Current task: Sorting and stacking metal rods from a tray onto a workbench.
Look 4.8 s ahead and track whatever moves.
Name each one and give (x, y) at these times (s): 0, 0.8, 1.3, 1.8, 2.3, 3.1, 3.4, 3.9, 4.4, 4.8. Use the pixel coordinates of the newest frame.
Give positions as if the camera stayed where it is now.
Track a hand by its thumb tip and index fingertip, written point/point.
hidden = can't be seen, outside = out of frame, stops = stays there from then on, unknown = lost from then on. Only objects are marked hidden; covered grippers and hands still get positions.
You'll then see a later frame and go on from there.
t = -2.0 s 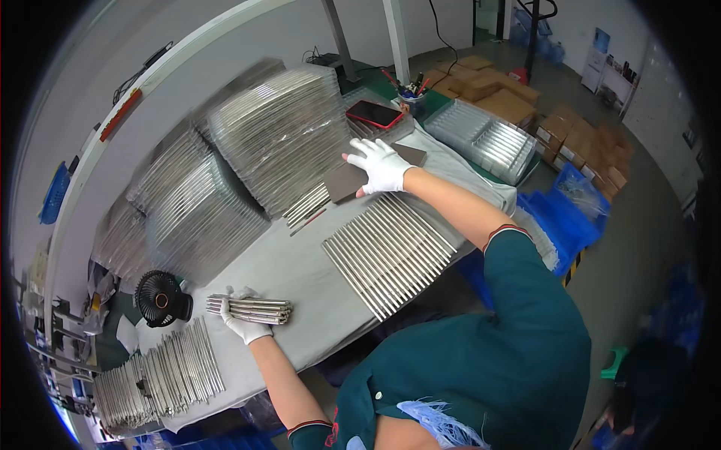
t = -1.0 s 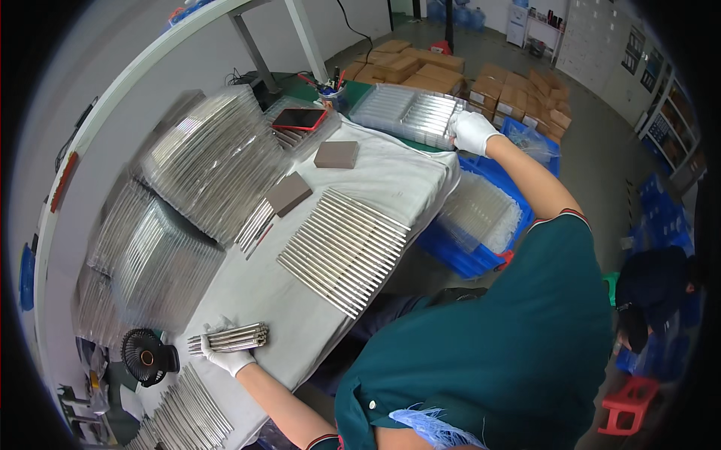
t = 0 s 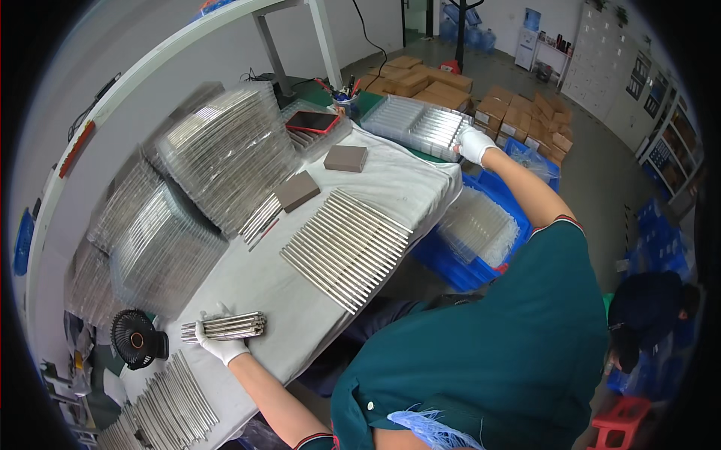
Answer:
bundle of metal rods: (225, 327) (225, 326) (227, 329) (227, 321) (226, 320) (223, 318) (222, 320) (227, 315) stops
clear plastic tray: (418, 119) (406, 89) (214, 159) (247, 341) (81, 270) (137, 235) stops
small bunch of metal rods: hidden hidden hidden hidden hidden hidden hidden (203, 274) (216, 300) (131, 231)
left hand: (197, 320)/(201, 313) (197, 320)/(203, 313) (200, 323)/(204, 316) (202, 318)/(204, 309) (203, 315)/(204, 307) (205, 311)/(208, 305) (202, 313)/(208, 304) (204, 309)/(206, 303) stops
right hand: (456, 149)/(462, 147) (450, 78)/(452, 85) (331, 99)/(329, 98) (300, 346)/(269, 334) (115, 255)/(110, 248) (226, 328)/(245, 302) (232, 327)/(239, 303) (220, 283)/(228, 273) (227, 272)/(222, 273) (150, 215)/(150, 206)

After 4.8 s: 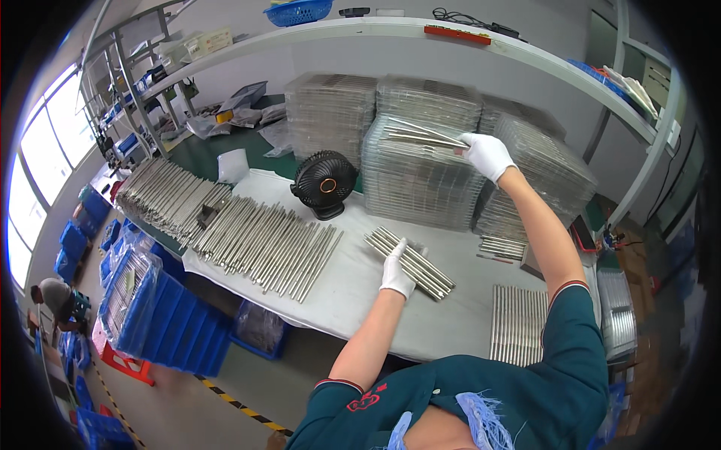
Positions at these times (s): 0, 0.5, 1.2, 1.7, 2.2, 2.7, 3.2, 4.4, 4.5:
small bunch of metal rods: hidden hidden hidden hidden hidden (406, 237) (421, 110) (413, 121) (414, 121)
right hand: (459, 149)/(462, 143) (448, 147)/(453, 139) (443, 145)/(449, 134) (442, 142)/(445, 131) (421, 259)/(441, 262) (431, 248)/(441, 241) (450, 126)/(451, 122) (439, 131)/(436, 120) (438, 128)/(436, 117)

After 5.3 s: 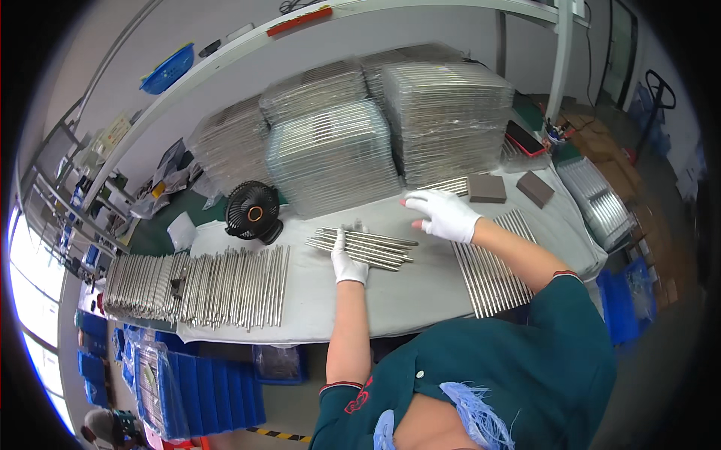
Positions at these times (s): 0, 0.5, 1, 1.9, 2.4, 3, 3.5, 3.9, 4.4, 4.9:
clear plastic tray: (595, 198) (595, 198) (594, 194) (596, 194) (598, 179) (404, 181) (361, 270) (315, 268) (308, 116) (318, 130)
left hand: (339, 228)/(345, 226) (334, 230)/(339, 226) (330, 233)/(336, 228) (333, 230)/(341, 225) (332, 232)/(340, 227) (330, 235)/(338, 230) (341, 233)/(350, 229) (355, 230)/(361, 225) (347, 229)/(353, 226) (347, 231)/(354, 227)
right hand: (420, 221)/(410, 201) (607, 245)/(608, 242) (608, 241)/(613, 239) (617, 223)/(615, 230) (636, 189)/(637, 195) (531, 170)/(525, 167) (404, 304)/(396, 282) (370, 244)/(370, 232) (334, 122)/(338, 116) (312, 148)/(301, 124)

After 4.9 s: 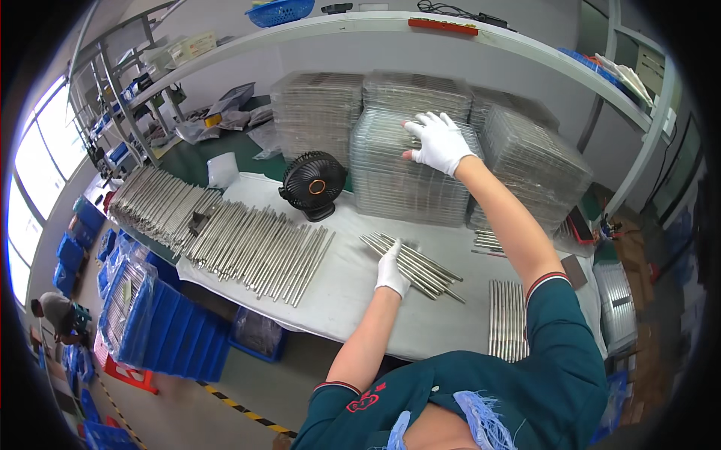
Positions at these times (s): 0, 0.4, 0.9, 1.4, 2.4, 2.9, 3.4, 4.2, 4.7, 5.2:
bundle of metal rods: (412, 267) (409, 267) (399, 261) (394, 260) (404, 265) stops
small bunch of metal rods: hidden hidden hidden hidden hidden (438, 248) (428, 247) (407, 130) stops
left hand: (397, 241)/(405, 241) (394, 242)/(402, 243) (385, 237)/(393, 236) (380, 235)/(388, 232) (402, 240)/(408, 236) (395, 237)/(401, 228) stops
right hand: (405, 150)/(405, 123) (388, 161)/(385, 134) (436, 219)/(434, 184) (600, 323)/(616, 312) (403, 277)/(417, 280) (432, 253)/(428, 252) (438, 266)/(435, 257) (434, 133)/(436, 126) (426, 133)/(430, 126) (423, 133)/(424, 121)

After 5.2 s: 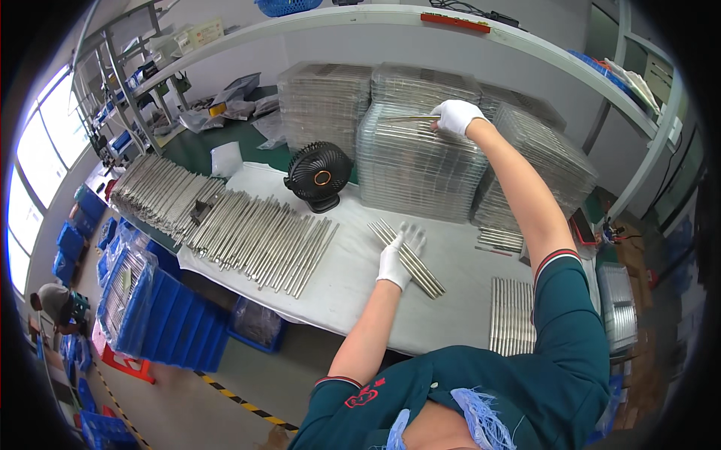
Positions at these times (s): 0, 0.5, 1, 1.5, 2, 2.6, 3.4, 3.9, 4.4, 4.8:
bundle of metal rods: (408, 259) (408, 258) (410, 258) (413, 256) (444, 237) (422, 95) (408, 106) (417, 111) hidden hidden
left hand: (402, 231)/(406, 223) (400, 231)/(405, 222) (403, 231)/(408, 222) (407, 227)/(417, 218) (381, 224)/(411, 218) (389, 226)/(410, 222) (393, 228)/(412, 225) (393, 227)/(414, 224) (385, 225)/(405, 223) (376, 225)/(393, 222)
right hand: (432, 127)/(433, 116) (432, 124)/(433, 117) (436, 120)/(436, 113) (416, 276)/(414, 278) (430, 256)/(423, 251) (442, 109)/(441, 101) (434, 113)/(432, 105) (432, 93)/(432, 86) (633, 261)/(643, 248) (608, 353)/(613, 350)

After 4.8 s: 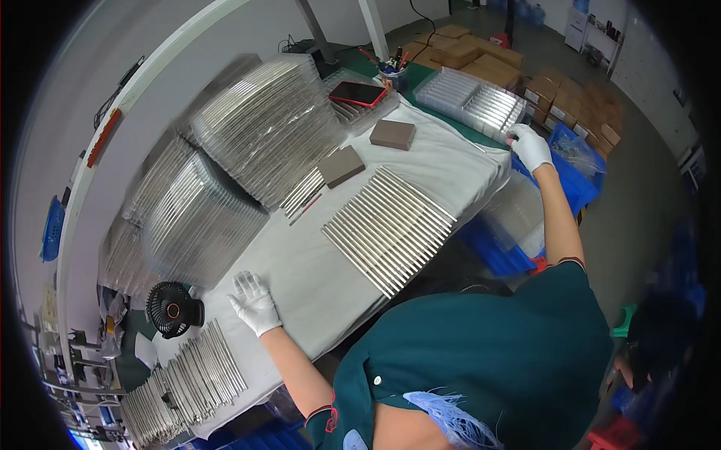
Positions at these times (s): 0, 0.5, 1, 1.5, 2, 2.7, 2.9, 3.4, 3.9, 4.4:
clear plastic tray: (471, 99) (471, 99) (466, 100) (469, 100) (463, 54) (276, 309) (269, 317) (120, 257) (166, 213) (168, 213)
right hand: (510, 141)/(511, 134) (511, 137)/(507, 132) (501, 139)/(503, 137) (504, 132)/(509, 132) (512, 60)/(515, 64) (288, 247)/(286, 218) (329, 319)/(307, 305) (176, 242)/(167, 227) (191, 208)/(181, 195) (175, 238)/(159, 237)

